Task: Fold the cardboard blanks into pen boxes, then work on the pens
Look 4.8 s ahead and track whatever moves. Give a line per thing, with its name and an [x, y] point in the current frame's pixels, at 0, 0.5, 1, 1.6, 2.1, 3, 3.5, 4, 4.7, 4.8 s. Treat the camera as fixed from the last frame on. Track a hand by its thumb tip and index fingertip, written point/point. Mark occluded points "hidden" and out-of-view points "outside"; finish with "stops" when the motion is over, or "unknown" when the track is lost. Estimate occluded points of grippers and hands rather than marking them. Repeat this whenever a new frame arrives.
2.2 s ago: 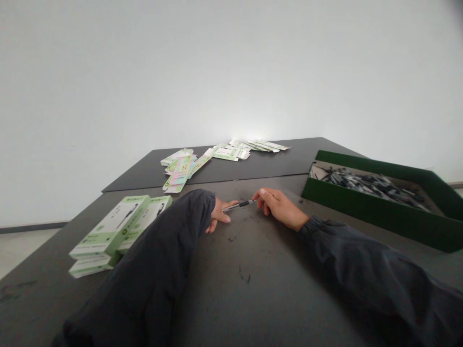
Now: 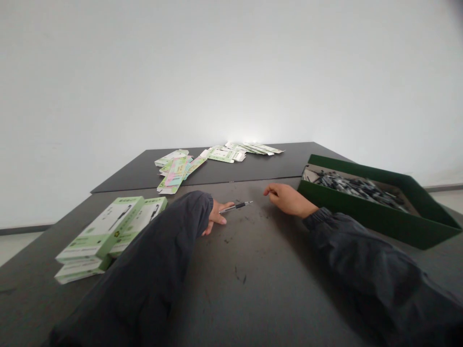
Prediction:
small silver pen tip: [268, 200] [255, 200] [252, 201] [251, 201] stops
right hand: [272, 195]/[266, 195] [259, 199]/[257, 196] [257, 201]/[254, 200] [256, 202]/[252, 203] [255, 203]/[251, 205] [255, 203]/[252, 205] [254, 204]/[252, 208] [251, 203]/[255, 211] [252, 207]/[250, 205] [252, 206]/[251, 207]

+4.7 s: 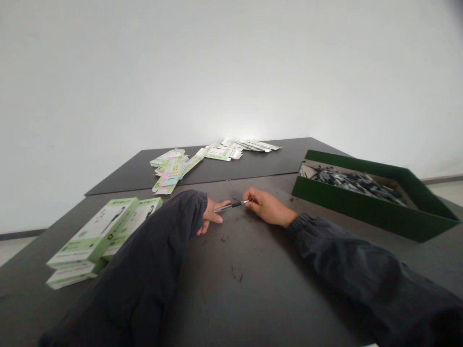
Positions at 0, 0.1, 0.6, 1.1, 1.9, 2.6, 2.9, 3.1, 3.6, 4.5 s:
right hand: [248, 205]/[246, 203] [248, 204]/[247, 205] [248, 205]/[245, 200] [248, 204]/[244, 200] [249, 203]/[246, 203] [249, 199]/[247, 191] [287, 154]/[285, 155] [316, 145]/[317, 148] [323, 177]/[324, 177] unknown

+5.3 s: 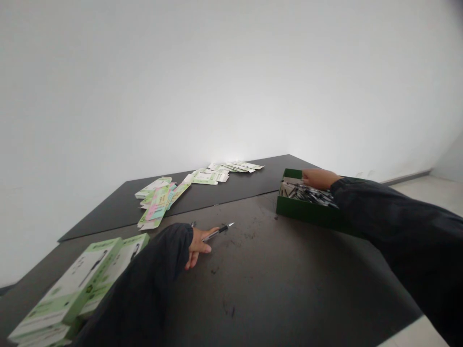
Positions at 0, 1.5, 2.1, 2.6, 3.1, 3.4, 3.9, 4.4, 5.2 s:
clear pen with black grip: [216, 232] [217, 233] [217, 236] [218, 236] [219, 238] [221, 243] [208, 229] [200, 220] [199, 220]
pen cap: hidden [237, 224] [233, 228] [233, 230] [232, 233] hidden hidden hidden hidden
right hand: [304, 181]/[305, 181] [239, 228]/[234, 227] [236, 231]/[232, 231] [237, 233]/[232, 232] [236, 238]/[230, 236] [235, 241]/[230, 237] [212, 232]/[210, 224] [206, 240]/[201, 230] [289, 176]/[292, 177]

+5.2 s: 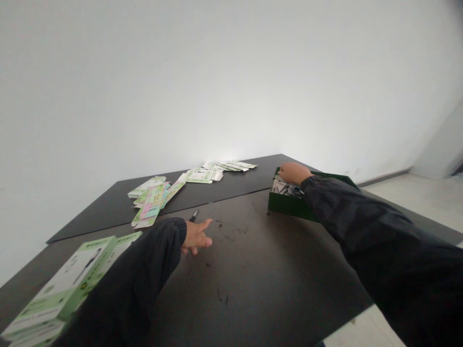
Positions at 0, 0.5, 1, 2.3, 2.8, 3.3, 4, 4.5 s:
clear pen with black grip: hidden hidden hidden [216, 238] [216, 233] [214, 232] stops
left hand: [212, 242]/[208, 218] [210, 242]/[208, 221] [211, 246]/[213, 223] [206, 247]/[213, 231] [211, 250]/[217, 234] unknown
right hand: [280, 173]/[283, 174] [302, 189]/[307, 189] [300, 186]/[303, 189] [227, 239]/[219, 237] [224, 234]/[223, 232] [212, 238]/[215, 232] [220, 229]/[220, 228] [222, 220]/[227, 230]

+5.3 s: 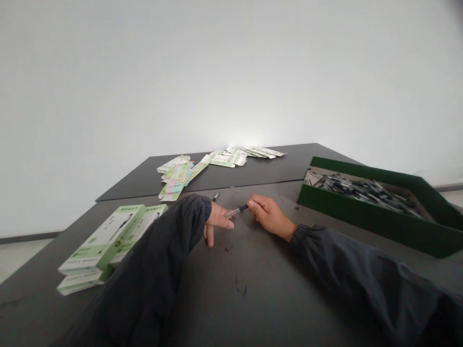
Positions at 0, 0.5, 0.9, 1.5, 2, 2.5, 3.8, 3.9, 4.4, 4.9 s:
right hand: [250, 205]/[253, 214] [246, 209]/[247, 215] [246, 210]/[250, 219] [256, 196]/[254, 207] [249, 210]/[247, 216] [250, 205]/[247, 210] [247, 212]/[250, 221] stops

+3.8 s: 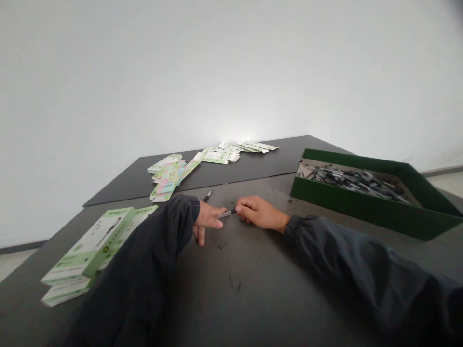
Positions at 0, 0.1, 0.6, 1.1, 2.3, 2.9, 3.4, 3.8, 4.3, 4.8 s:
right hand: [239, 209]/[242, 218] [239, 209]/[242, 217] [239, 210]/[242, 217] [238, 210]/[242, 217] [242, 203]/[238, 206] [240, 207]/[235, 204] [242, 198]/[239, 204] [239, 206]/[242, 213] [239, 210]/[238, 210] [238, 211]/[238, 211]

